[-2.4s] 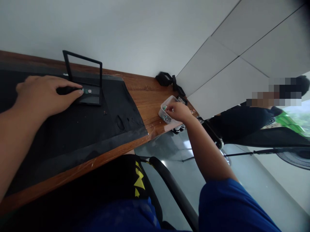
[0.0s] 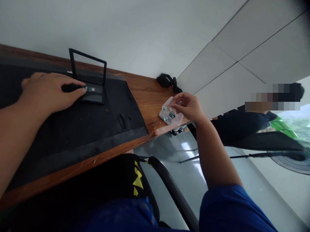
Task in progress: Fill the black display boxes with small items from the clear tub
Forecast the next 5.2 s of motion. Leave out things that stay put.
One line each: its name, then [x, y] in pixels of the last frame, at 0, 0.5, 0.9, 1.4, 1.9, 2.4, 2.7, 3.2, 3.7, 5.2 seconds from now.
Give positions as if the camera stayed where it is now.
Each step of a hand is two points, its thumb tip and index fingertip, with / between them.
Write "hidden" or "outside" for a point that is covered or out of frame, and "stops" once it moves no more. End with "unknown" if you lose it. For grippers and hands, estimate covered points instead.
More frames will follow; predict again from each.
small silvery nail tip: [171, 105] [133, 103] [97, 83] [102, 91] [103, 92] [97, 91] [94, 92] [90, 92] [99, 91] [97, 93]
right hand: [169, 107]/[174, 101] [131, 105]/[130, 95] [103, 84]/[93, 85] [108, 90]/[99, 92] [104, 90]/[105, 91] [98, 92]/[98, 90] [93, 93]/[96, 93] [89, 93]/[94, 94] [99, 91]/[103, 95] [98, 94]/[100, 96]

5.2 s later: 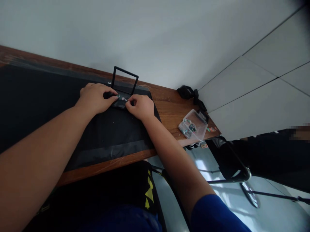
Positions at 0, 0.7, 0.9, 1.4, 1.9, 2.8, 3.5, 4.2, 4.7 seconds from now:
green jeweled nail tip: hidden hidden hidden hidden hidden hidden [172, 105] [126, 90] [128, 94]
left hand: [120, 97]/[117, 94] [118, 94]/[117, 93] [118, 94]/[117, 94] [118, 95]/[118, 93] [121, 97]/[118, 94] [120, 98]/[117, 94] [118, 97]/[114, 87] [125, 101]/[132, 87] [130, 103]/[130, 95]
right hand: [127, 102]/[127, 103] [126, 102]/[125, 101] [126, 102]/[125, 100] [138, 101]/[137, 97] [189, 131]/[190, 132] unknown

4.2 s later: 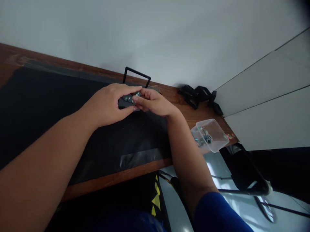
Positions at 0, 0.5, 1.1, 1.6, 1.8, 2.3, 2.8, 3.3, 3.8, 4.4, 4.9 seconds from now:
green jeweled nail tip: [138, 95] [140, 100] [137, 102] [135, 98] [130, 95] [123, 101] stops
left hand: [135, 106]/[143, 91] [141, 109]/[141, 99] [143, 110]/[139, 100] [141, 104]/[135, 95] [135, 103]/[129, 92] [128, 108]/[122, 99] stops
right hand: [128, 98]/[135, 102] [132, 105]/[138, 109] [135, 101]/[140, 108] [135, 99]/[140, 107] [133, 95]/[141, 103] [125, 99]/[135, 102] [128, 104]/[131, 105] [133, 103]/[132, 103] [134, 107]/[132, 104] [134, 108]/[136, 103] [136, 109]/[138, 107]

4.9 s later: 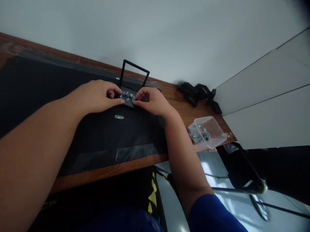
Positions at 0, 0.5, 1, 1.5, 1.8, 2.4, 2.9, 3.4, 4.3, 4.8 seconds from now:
pale gray-green nail tip: [133, 100] [133, 100] [128, 111] [128, 111] [126, 111] [132, 96] [132, 96] [132, 95] [131, 99] [128, 99]
right hand: [134, 103]/[136, 101] [133, 104]/[132, 99] [133, 104]/[136, 104] [129, 115]/[128, 112] [129, 112]/[128, 113] [131, 97]/[131, 98] [133, 97]/[131, 97] [133, 95]/[132, 96] [134, 103]/[129, 96] [132, 101]/[125, 95]

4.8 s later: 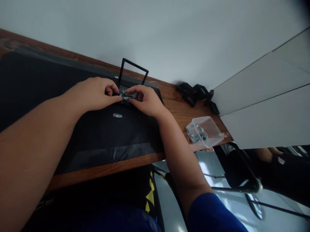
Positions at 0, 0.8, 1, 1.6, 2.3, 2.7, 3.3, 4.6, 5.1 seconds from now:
long pale gray-green nail tip: [118, 115] [118, 115] [118, 115] [118, 115] [118, 115] [119, 116] [125, 97] [123, 98] [125, 99]
left hand: [122, 99]/[118, 95] [122, 99]/[117, 95] [122, 99]/[118, 95] [120, 97]/[118, 93] [118, 94]/[114, 95] [118, 115]/[111, 111] [124, 101]/[120, 101] [124, 97]/[119, 92] [126, 98]/[120, 97]
right hand: [131, 100]/[124, 94] [132, 103]/[126, 97] [133, 102]/[123, 97] [135, 100]/[131, 92] [128, 102]/[127, 90] [129, 102]/[127, 96] [122, 96]/[127, 95] [133, 104]/[131, 103] [130, 105]/[131, 103]

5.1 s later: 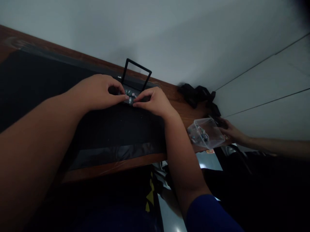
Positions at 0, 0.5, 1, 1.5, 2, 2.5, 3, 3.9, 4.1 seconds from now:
small shiny teal nail tip: hidden hidden hidden hidden hidden hidden hidden [143, 103] [136, 121]
left hand: [129, 98]/[123, 96] [126, 96]/[122, 95] [124, 99]/[124, 95] [124, 98]/[125, 98] [123, 96]/[123, 94] [122, 90]/[119, 87] stops
right hand: [132, 105]/[133, 103] [136, 103]/[133, 98] [142, 89]/[139, 86] [199, 107]/[197, 106] [197, 134]/[197, 135] [192, 135]/[192, 135] [196, 129]/[196, 131] [142, 106]/[147, 102] [137, 103]/[140, 99]

